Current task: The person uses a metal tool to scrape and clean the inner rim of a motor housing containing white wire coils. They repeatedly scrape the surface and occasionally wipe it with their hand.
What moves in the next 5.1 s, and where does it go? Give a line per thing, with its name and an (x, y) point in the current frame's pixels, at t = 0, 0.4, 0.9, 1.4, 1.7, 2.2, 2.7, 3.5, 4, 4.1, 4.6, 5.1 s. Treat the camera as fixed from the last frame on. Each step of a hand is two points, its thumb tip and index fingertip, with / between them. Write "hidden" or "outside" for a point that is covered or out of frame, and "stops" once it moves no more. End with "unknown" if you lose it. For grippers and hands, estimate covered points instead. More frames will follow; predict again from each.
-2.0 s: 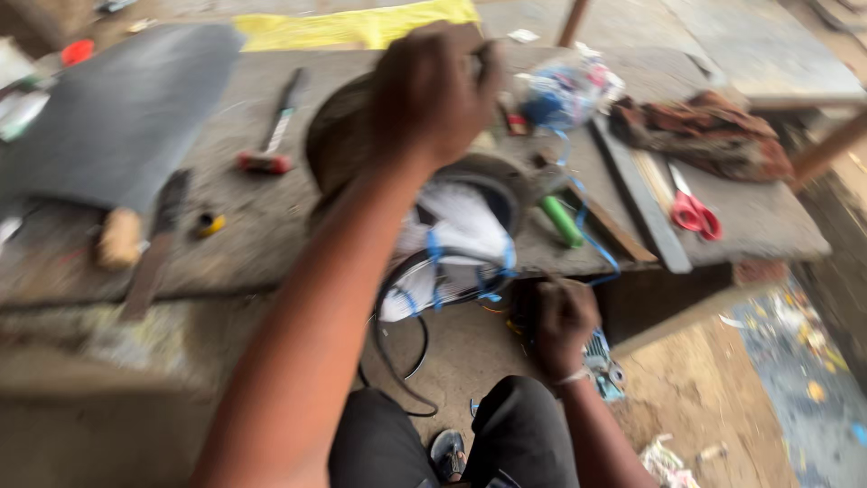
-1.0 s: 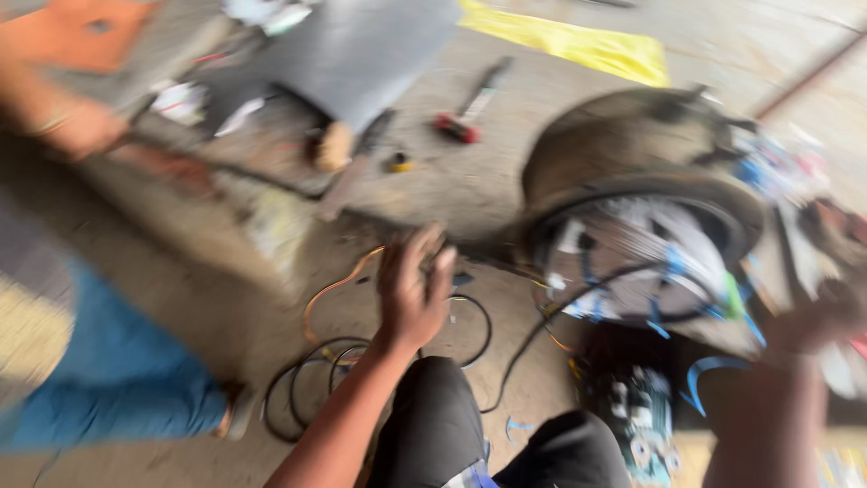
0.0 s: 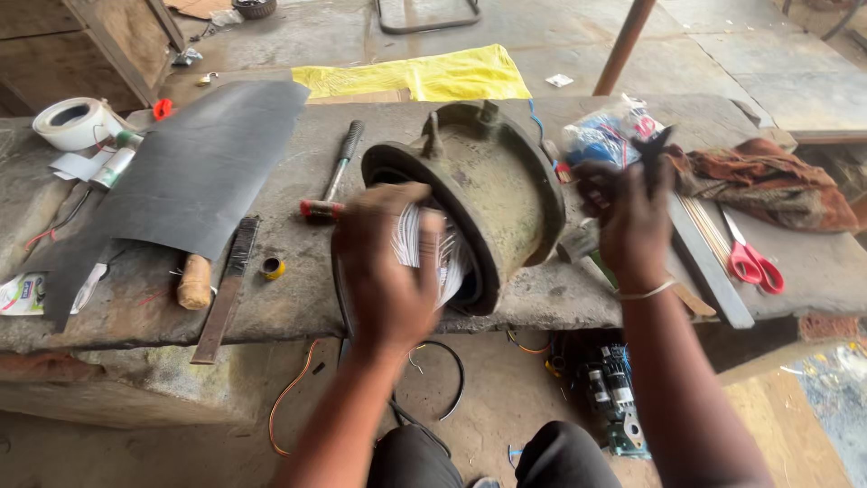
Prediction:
metal motor housing with white wire coils: (467, 206) (468, 203) (449, 220) (406, 222) (415, 225) (434, 229) (444, 231) (446, 230) (445, 234) stops
small flat dark metal scraper: (653, 146) (604, 186) (553, 269) (498, 94) (529, 131) (593, 241) (528, 217) (551, 260) (555, 271) (555, 269) (533, 264) (525, 247)
left hand: (431, 211)/(417, 184) (472, 212)/(437, 177) (375, 204)/(361, 165) (310, 181)/(282, 166) (317, 157)/(300, 155) (351, 140)/(332, 126) (403, 134)/(378, 125) (398, 137)/(377, 133) (393, 141)/(376, 136) (391, 140)/(371, 136) (390, 140)/(375, 139) (389, 140)/(375, 143)
right hand: (633, 168)/(634, 152) (584, 202)/(584, 188) (532, 283)/(548, 255) (504, 112)/(490, 100) (524, 154)/(516, 132) (586, 257)/(583, 226) (550, 235)/(544, 222) (551, 273)/(547, 261) (560, 290)/(557, 274) (561, 287)/(560, 269) (534, 271)/(539, 257) (530, 267)/(534, 252)

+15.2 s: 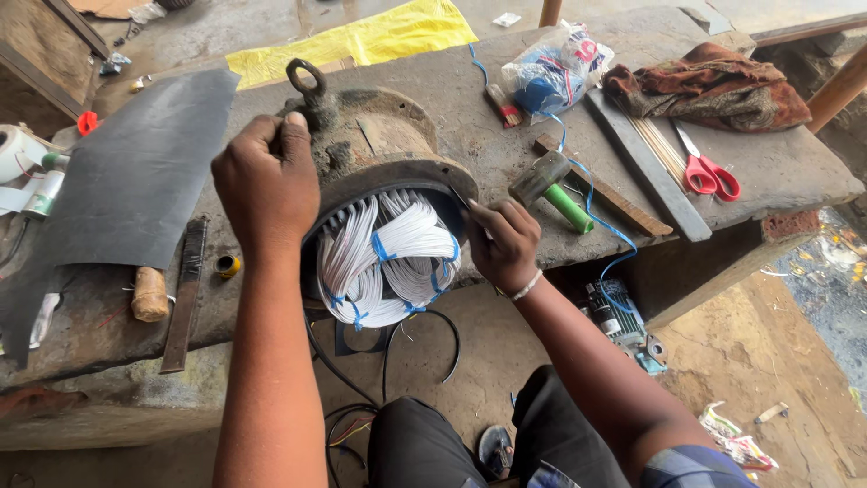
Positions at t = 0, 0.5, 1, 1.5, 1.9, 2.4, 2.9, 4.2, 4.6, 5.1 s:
small flat dark metal scraper: (459, 197) (461, 192) (449, 163) (458, 173) (469, 179) (476, 212) (494, 223) (424, 175) (442, 166) (501, 338)
left hand: (295, 113)/(297, 143) (296, 112)/(295, 138) (295, 114)/(295, 142) (294, 116)/(291, 150) (293, 117)/(289, 153) (292, 116)/(288, 152) (291, 117)/(293, 149) (294, 112)/(297, 141) (284, 109)/(296, 134) (276, 123)/(285, 144)
right hand: (462, 202)/(465, 195) (463, 201)/(468, 196) (461, 193)/(468, 197) (464, 192)/(472, 197) (471, 197)/(479, 205) (479, 218)/(486, 220) (497, 233)/(503, 216) (456, 196)/(436, 174) (462, 192)/(445, 174) (503, 346)/(502, 330)

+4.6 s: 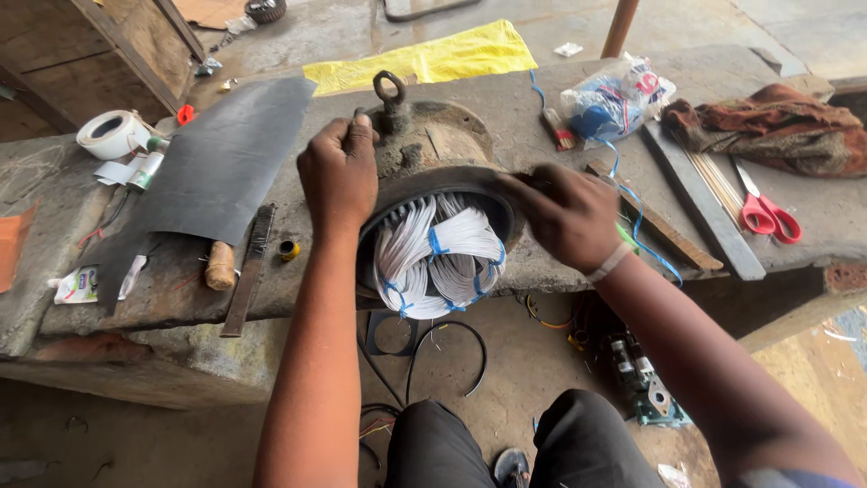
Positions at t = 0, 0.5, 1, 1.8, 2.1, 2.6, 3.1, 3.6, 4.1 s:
small flat dark metal scraper: (499, 179) (534, 354) (505, 388) (502, 375) (513, 314) (486, 289) (488, 279) (496, 369) (523, 380)
left hand: (365, 116)/(371, 138) (356, 127)/(359, 147) (327, 128)/(336, 159) (325, 124)/(333, 153) (329, 124)/(336, 149) (329, 126)/(338, 154) (330, 124)/(336, 151) (342, 122)/(345, 152) (315, 334)/(286, 333)
right hand: (514, 205)/(500, 186) (535, 363)/(536, 347) (506, 390)/(504, 388) (508, 381)/(504, 379) (520, 334)/(517, 318) (489, 295)/(489, 279) (489, 300)/(491, 281) (497, 379)/(494, 360) (517, 388)/(514, 370)

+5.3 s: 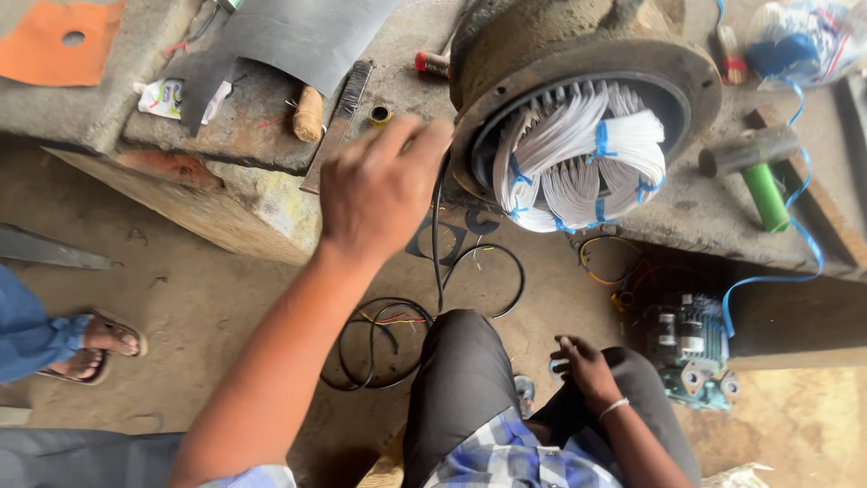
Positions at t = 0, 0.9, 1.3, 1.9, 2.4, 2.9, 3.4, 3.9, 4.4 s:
small flat dark metal scraper: hidden (511, 71) (497, 90) (513, 83) (442, 148) (464, 209) (447, 181) (481, 233) hidden
left hand: (435, 140)/(441, 123) (501, 83)/(535, 68) (473, 110)/(502, 87) (489, 100)/(528, 74) (431, 174)/(458, 128) (475, 225)/(485, 201) (459, 200)/(455, 177) (477, 233)/(477, 221) (444, 231)/(440, 212)
right hand: (559, 337)/(552, 337) (545, 335)/(539, 339) (543, 337)/(534, 340) (546, 334)/(538, 336) (541, 335)/(533, 338) (545, 337)/(536, 341) (550, 339)/(541, 343) stops

